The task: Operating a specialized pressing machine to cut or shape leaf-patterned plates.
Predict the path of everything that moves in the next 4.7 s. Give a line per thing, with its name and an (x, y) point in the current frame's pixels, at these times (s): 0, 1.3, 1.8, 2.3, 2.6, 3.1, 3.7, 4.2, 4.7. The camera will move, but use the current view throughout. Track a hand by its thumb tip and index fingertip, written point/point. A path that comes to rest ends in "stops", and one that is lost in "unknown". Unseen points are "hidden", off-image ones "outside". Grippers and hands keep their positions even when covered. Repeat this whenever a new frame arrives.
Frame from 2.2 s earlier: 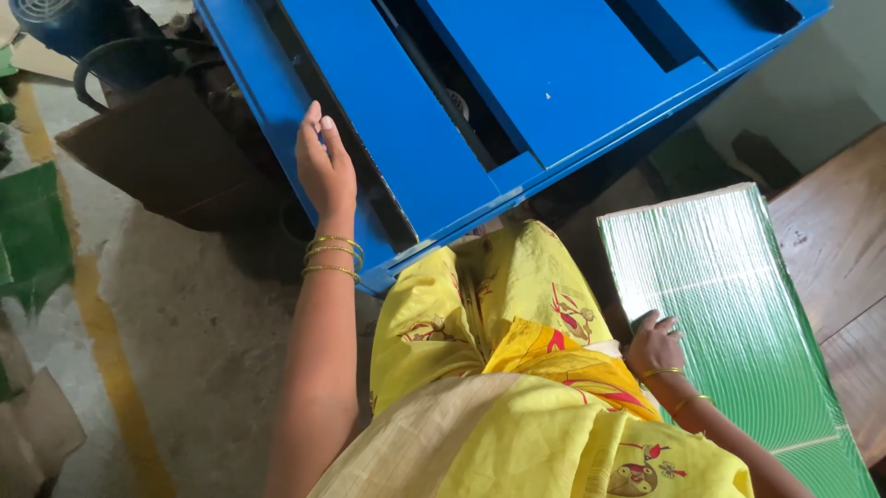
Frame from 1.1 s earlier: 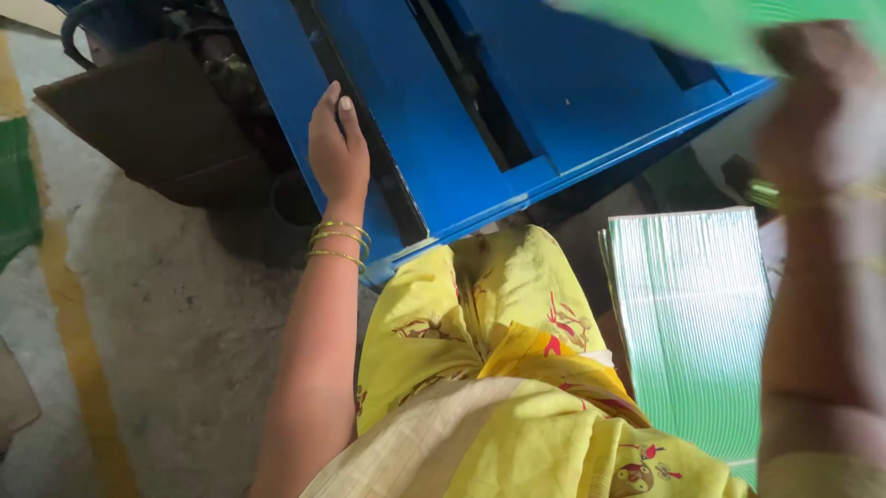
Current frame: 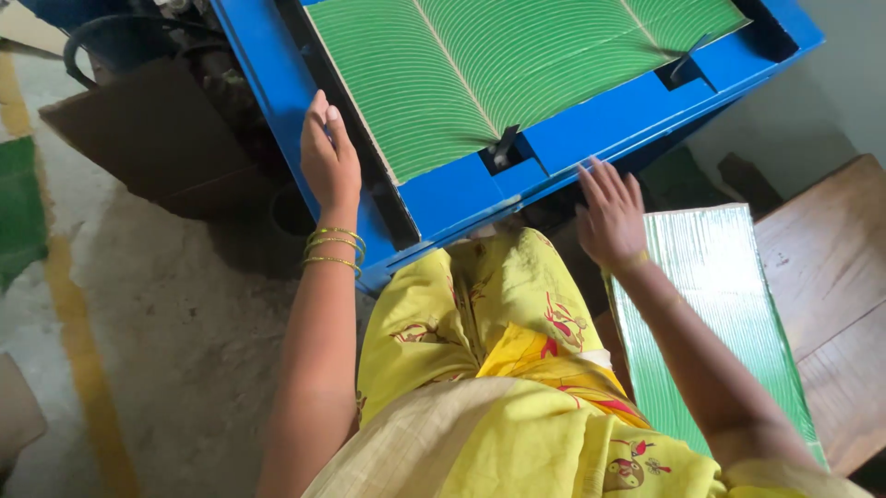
green leaf-patterned sheet: (720, 332) (843, 245) (820, 230) (849, 238) (719, 88) (580, 144) (592, 112) (511, 12) (525, 47)
left hand: (332, 107)/(323, 91) (349, 108)/(343, 98) (351, 112)/(341, 99) (349, 114)/(340, 103) (347, 115)/(339, 103) (348, 117)/(339, 103) (345, 111)/(339, 99) (344, 107)/(333, 93) (335, 104)/(325, 89)
right hand: (577, 215)/(582, 168) (755, 253)/(764, 249) (821, 211)/(827, 197) (837, 165)/(846, 146) (728, 175)/(731, 159) (613, 226)/(597, 190) (705, 154)/(703, 140) (599, 24)/(562, 8) (590, 91)/(549, 57)

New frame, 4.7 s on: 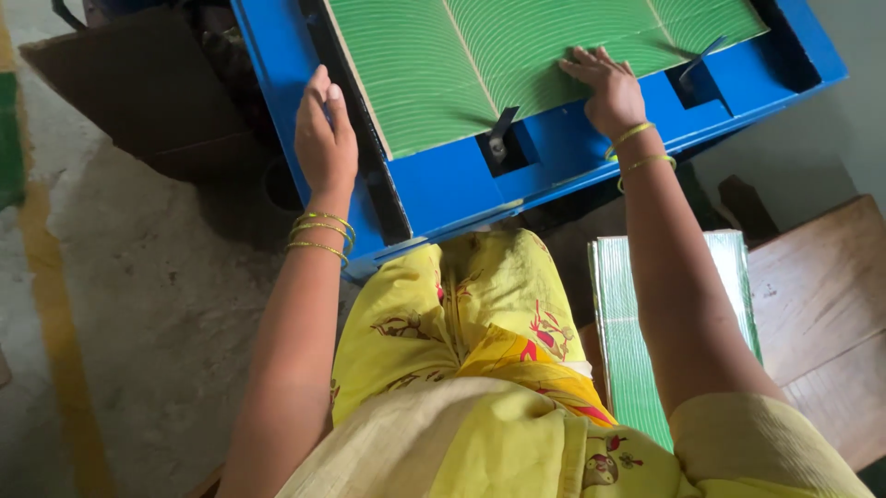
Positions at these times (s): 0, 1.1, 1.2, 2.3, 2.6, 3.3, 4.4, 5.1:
green leaf-patterned sheet: (634, 360) (634, 360) (634, 360) (688, 376) (711, 382) (579, 246) outside outside
left hand: (333, 86)/(324, 67) (329, 83)/(324, 65) (329, 83)/(324, 65) (354, 84)/(340, 67) (349, 85)/(336, 67) (345, 97)/(328, 73) (339, 89)/(333, 70) (334, 87)/(322, 68)
right hand: (598, 100)/(561, 59) (604, 361)/(622, 332) (603, 361)/(621, 333) unknown

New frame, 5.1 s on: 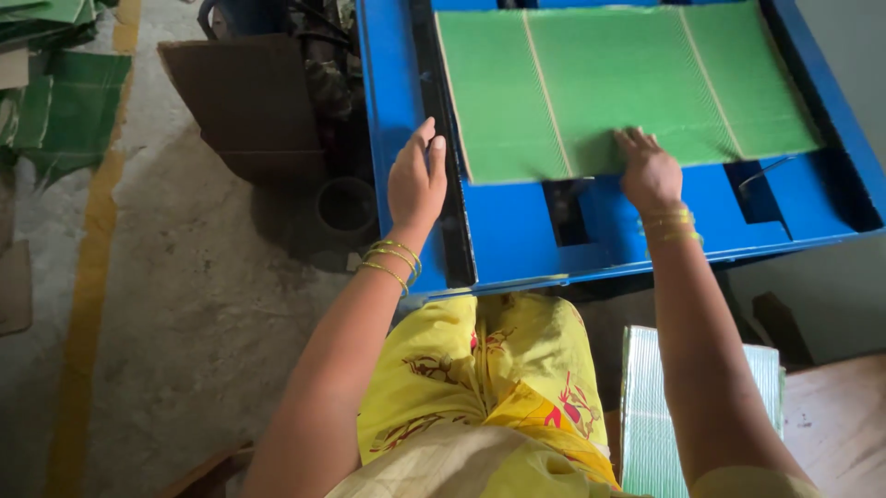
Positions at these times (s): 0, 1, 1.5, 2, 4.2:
green leaf-patterned sheet: (623, 94) (561, 167) (561, 167) (561, 167) hidden
green leaf-patterned sheet: (653, 422) (653, 422) (689, 438) hidden (763, 192)
left hand: (439, 138)/(430, 121) (438, 135)/(429, 119) (444, 138)/(438, 124) (455, 127)/(442, 111) (430, 154)/(419, 132)
right hand: (636, 165)/(618, 131) (625, 447)/(665, 430) (633, 452)/(652, 435) unknown

